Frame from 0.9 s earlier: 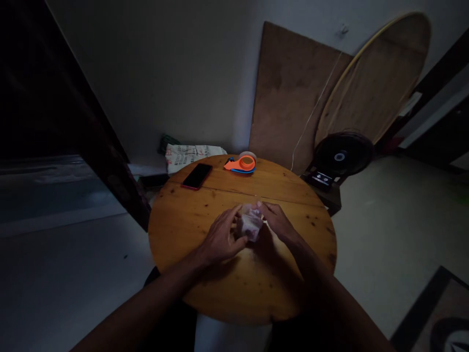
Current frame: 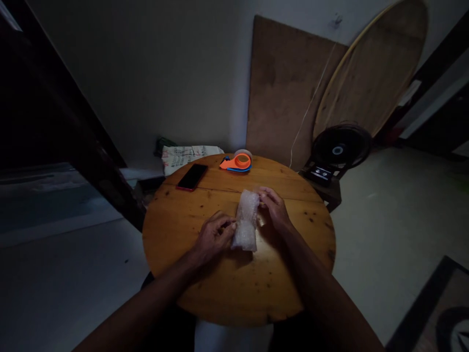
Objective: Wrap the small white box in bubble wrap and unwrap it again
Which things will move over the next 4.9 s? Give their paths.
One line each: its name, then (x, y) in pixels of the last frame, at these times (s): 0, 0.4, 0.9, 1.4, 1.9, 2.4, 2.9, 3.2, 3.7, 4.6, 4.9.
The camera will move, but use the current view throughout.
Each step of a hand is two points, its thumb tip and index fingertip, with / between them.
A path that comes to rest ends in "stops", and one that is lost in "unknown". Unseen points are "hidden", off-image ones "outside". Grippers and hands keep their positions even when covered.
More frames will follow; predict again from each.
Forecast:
left hand: (235, 225)/(239, 225) (235, 225)/(239, 223) (234, 225)/(239, 222) (236, 226)/(241, 221) (240, 215)/(247, 215) (258, 216)/(264, 215) (253, 216)/(244, 209) (255, 216)/(243, 213) (228, 200)/(224, 206) (217, 203)/(215, 207) (217, 204)/(216, 207)
right hand: (263, 195)/(260, 190) (267, 197)/(266, 199) (269, 195)/(269, 203) (268, 193)/(268, 204) (268, 193)/(271, 207) (263, 202)/(264, 208) (264, 202)/(264, 207) (263, 201)/(263, 207) (265, 201)/(264, 206) (267, 204)/(268, 206) (266, 204)/(269, 207)

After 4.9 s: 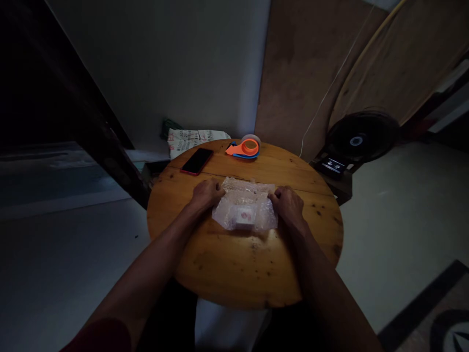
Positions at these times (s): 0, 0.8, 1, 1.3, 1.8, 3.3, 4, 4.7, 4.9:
sheet of bubble wrap: (245, 205) (249, 207) (251, 208) (247, 211) (244, 226) (249, 225) (249, 225) (246, 225) (244, 227)
left hand: (221, 190)/(219, 193) (245, 207)/(245, 197) (247, 216)/(249, 211) (253, 252)/(251, 253) (241, 289)/(240, 292) (246, 232)/(257, 220) (244, 231)/(259, 216) (238, 274)/(247, 260) (241, 271)/(249, 259)
right hand: (272, 194)/(274, 197) (273, 194)/(275, 185) stops

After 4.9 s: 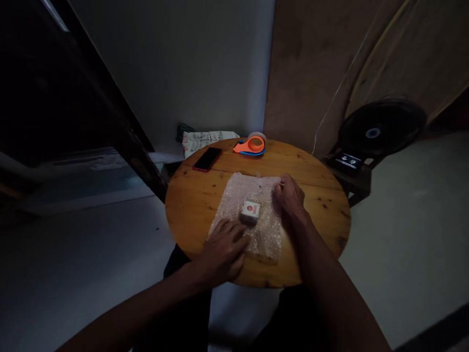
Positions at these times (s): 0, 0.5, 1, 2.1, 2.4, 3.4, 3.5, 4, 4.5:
sheet of bubble wrap: (248, 215) (246, 214) (241, 215) (243, 214) (247, 213) (250, 196) (250, 197) (251, 201) (245, 200)
left hand: (243, 252)/(251, 242) (248, 254)/(261, 238) (251, 257)/(257, 247) (226, 252)/(234, 247) (230, 243)/(236, 237) (249, 205)/(246, 207) (250, 206)/(246, 208) (250, 209)/(247, 206) (249, 208)/(250, 202)
right hand: (280, 184)/(279, 180) (275, 192)/(266, 192) (254, 219)/(255, 202) (272, 262)/(259, 243) (270, 241)/(264, 241) (270, 206)/(274, 216) (270, 207)/(274, 217) (272, 212)/(272, 215) (262, 221)/(257, 214)

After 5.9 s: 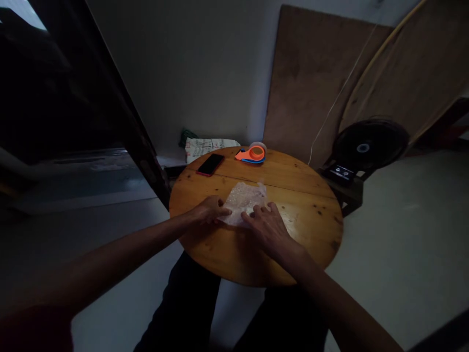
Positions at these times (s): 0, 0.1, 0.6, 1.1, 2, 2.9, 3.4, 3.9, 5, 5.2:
sheet of bubble wrap: (245, 206) (245, 207) (250, 204) (253, 204) (259, 208) (259, 211) (259, 210) (256, 209) (252, 206) (253, 207)
left hand: (232, 213)/(226, 212) (233, 212)/(228, 212) (243, 208)/(241, 209) (248, 208)/(244, 209) (253, 218)/(255, 221) (255, 219)/(252, 223) (255, 222)/(255, 225) (255, 219)/(261, 219) (252, 217)/(253, 215) (252, 218)/(253, 216)
right hand: (254, 223)/(245, 217) (252, 222)/(246, 219) (250, 222)/(244, 217) (255, 221)/(251, 220) (274, 219)/(265, 217) (270, 222)/(271, 213) (266, 216)/(269, 205) (263, 211)/(265, 203) (263, 216)/(254, 202) (266, 207)/(262, 198)

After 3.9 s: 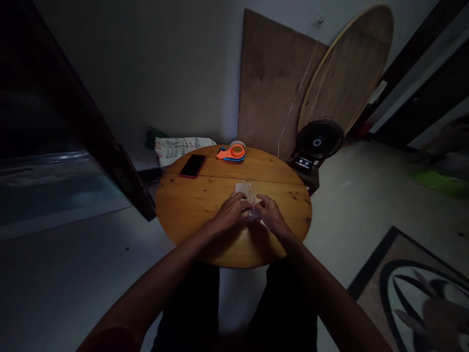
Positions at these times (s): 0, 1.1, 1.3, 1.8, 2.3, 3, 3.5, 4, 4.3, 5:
left hand: (248, 211)/(253, 210) (245, 210)/(246, 208) (245, 211)/(246, 208) (246, 209)/(252, 201) (245, 209)/(251, 205) (246, 210)/(250, 206) (246, 211)/(250, 206) (245, 211)/(249, 208) (245, 211)/(249, 207) (244, 210)/(242, 196)
right hand: (255, 203)/(254, 195) (255, 207)/(246, 196) (258, 199)/(252, 192) (249, 200)/(244, 202) (254, 187)/(253, 186) (246, 185)/(248, 186) (245, 187)/(244, 187) (248, 181)/(251, 181) (250, 185)/(253, 186) (254, 205)/(251, 204)

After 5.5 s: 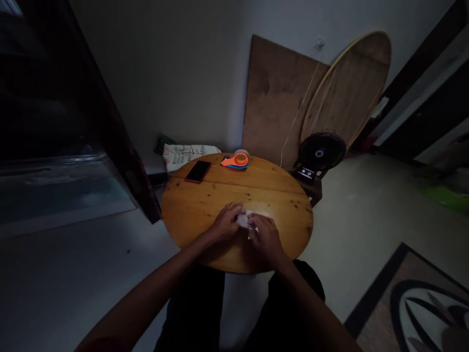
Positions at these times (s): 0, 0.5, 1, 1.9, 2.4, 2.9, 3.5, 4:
left hand: (241, 220)/(246, 216) (246, 227)/(246, 218) (251, 218)/(251, 219) (247, 213)/(250, 207) (249, 215)/(248, 202) (248, 212)/(252, 209) stops
right hand: (253, 227)/(247, 225) (250, 230)/(245, 227) (253, 221)/(252, 215) (255, 214)/(257, 202) (255, 204)/(253, 204) (250, 209)/(246, 210) (247, 223)/(248, 209) (247, 221)/(246, 215)

